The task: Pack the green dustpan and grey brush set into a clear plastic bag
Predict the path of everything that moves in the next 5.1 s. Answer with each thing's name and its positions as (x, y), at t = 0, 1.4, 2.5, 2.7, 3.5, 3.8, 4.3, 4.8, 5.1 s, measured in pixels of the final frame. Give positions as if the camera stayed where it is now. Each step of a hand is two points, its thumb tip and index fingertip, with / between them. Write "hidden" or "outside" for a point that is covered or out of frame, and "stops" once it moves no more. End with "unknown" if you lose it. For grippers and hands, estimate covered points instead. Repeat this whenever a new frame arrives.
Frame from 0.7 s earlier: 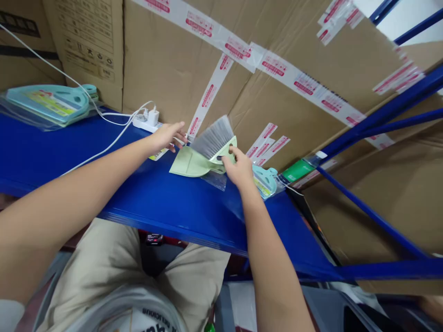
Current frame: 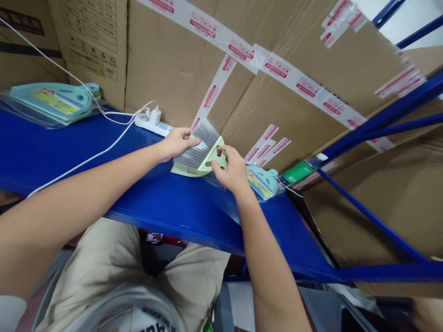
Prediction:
green brush with grey bristles: (207, 150) (200, 164) (201, 166) (201, 165) (201, 165) (200, 165) (199, 164) (199, 164) (203, 168)
yellow and white label card: (162, 149) (162, 149) (162, 149) (162, 149) (159, 152) (159, 153) (160, 154) (179, 143) (204, 154)
left hand: (202, 144)/(197, 143) (189, 164)/(192, 163) (193, 168)/(198, 167) (193, 168)/(198, 167) (171, 154)/(165, 143) (168, 156)/(168, 147) (170, 159)/(176, 147) (180, 154)/(179, 136) (195, 158)/(208, 143)
right hand: (213, 163)/(213, 153) (215, 167)/(209, 164) (215, 169)/(215, 169) (213, 171)/(214, 168) (217, 168)/(217, 167) (216, 169)/(217, 167) (216, 170)/(217, 168) (220, 160)/(223, 161) (204, 153)/(206, 158)

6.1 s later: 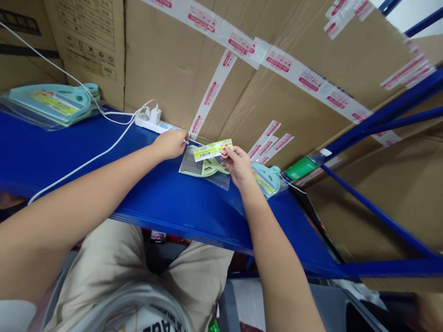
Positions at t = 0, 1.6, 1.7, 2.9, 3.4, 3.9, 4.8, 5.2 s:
yellow and white label card: (213, 149) (196, 157) (197, 157) (199, 162) (202, 162) (201, 163) stops
left hand: (184, 145)/(188, 143) (202, 154)/(203, 144) (202, 154)/(203, 144) (195, 157)/(195, 147) (204, 165)/(203, 157) unknown

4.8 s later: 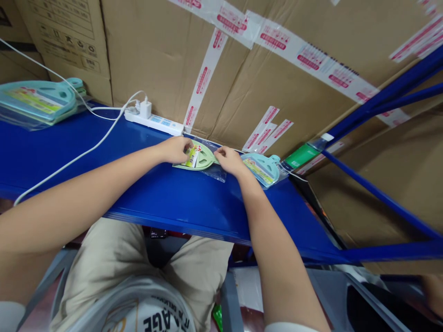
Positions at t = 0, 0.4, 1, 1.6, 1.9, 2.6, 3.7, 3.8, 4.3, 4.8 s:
green brush with grey bristles: (201, 158) (201, 157) (202, 158) (202, 158) (203, 148) (177, 133) (185, 137) (185, 138) (191, 136) (193, 135)
green dustpan: (198, 161) (199, 161) (198, 161) (198, 159) (201, 150) (174, 134) (182, 138) (183, 139) (189, 137) (191, 136)
yellow and white label card: (192, 157) (192, 157) (192, 155) (193, 156) (197, 147) (170, 132) (177, 136) (178, 136) (183, 135) (185, 134)
clear plastic bag: (214, 170) (214, 170) (214, 170) (214, 170) (214, 170) (207, 161) (209, 157) (210, 154) (207, 146) (209, 141)
left hand: (183, 161)/(193, 151) (181, 162)/(193, 151) (181, 154)/(187, 146) (176, 141)/(173, 140) unknown
right hand: (213, 154)/(212, 156) (212, 154)/(211, 156) (214, 154)/(212, 157) (215, 152)/(216, 164) (220, 147)/(223, 159) (226, 153)/(225, 158) (223, 156)/(220, 149) (225, 155)/(220, 146) (224, 147)/(219, 136) (223, 141)/(226, 129)

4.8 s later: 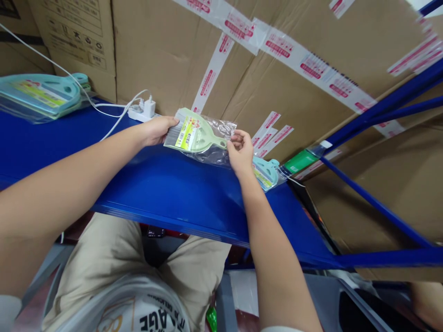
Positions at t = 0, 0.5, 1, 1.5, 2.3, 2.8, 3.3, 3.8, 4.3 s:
green brush with grey bristles: (196, 136) (195, 137) (202, 141) (206, 138) (207, 141) (219, 139) (217, 144) (219, 146) (226, 150)
green dustpan: (193, 136) (193, 138) (199, 142) (204, 139) (204, 142) (216, 140) (214, 145) (216, 147) (223, 151)
yellow and white label card: (188, 134) (187, 135) (194, 141) (200, 138) (197, 142) (210, 139) (208, 144) (210, 146) (218, 150)
clear plastic bag: (210, 142) (209, 143) (203, 144) (206, 140) (196, 140) (208, 139) (207, 144) (208, 146) (217, 150)
left hand: (177, 124)/(187, 125) (179, 126)/(185, 126) (180, 132)/(179, 128) (180, 138)/(179, 130) (179, 124)/(180, 125) (185, 139)/(184, 136) (189, 151)/(185, 148) (191, 153)/(187, 151) (196, 157)/(190, 156)
right hand: (224, 143)/(227, 131) (219, 142)/(225, 148) (227, 145)/(227, 149) (233, 143)/(231, 147) (230, 140)/(231, 147) (243, 139)/(241, 145) (242, 140)/(240, 148) (239, 149)/(240, 149) (248, 149)/(247, 150)

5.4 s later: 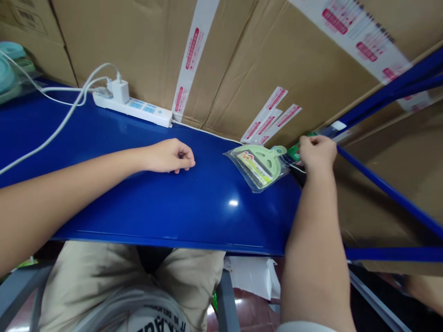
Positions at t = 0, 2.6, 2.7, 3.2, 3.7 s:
bagged blue dustpan set: (6, 70) hidden (52, 122) (184, 159) (178, 155)

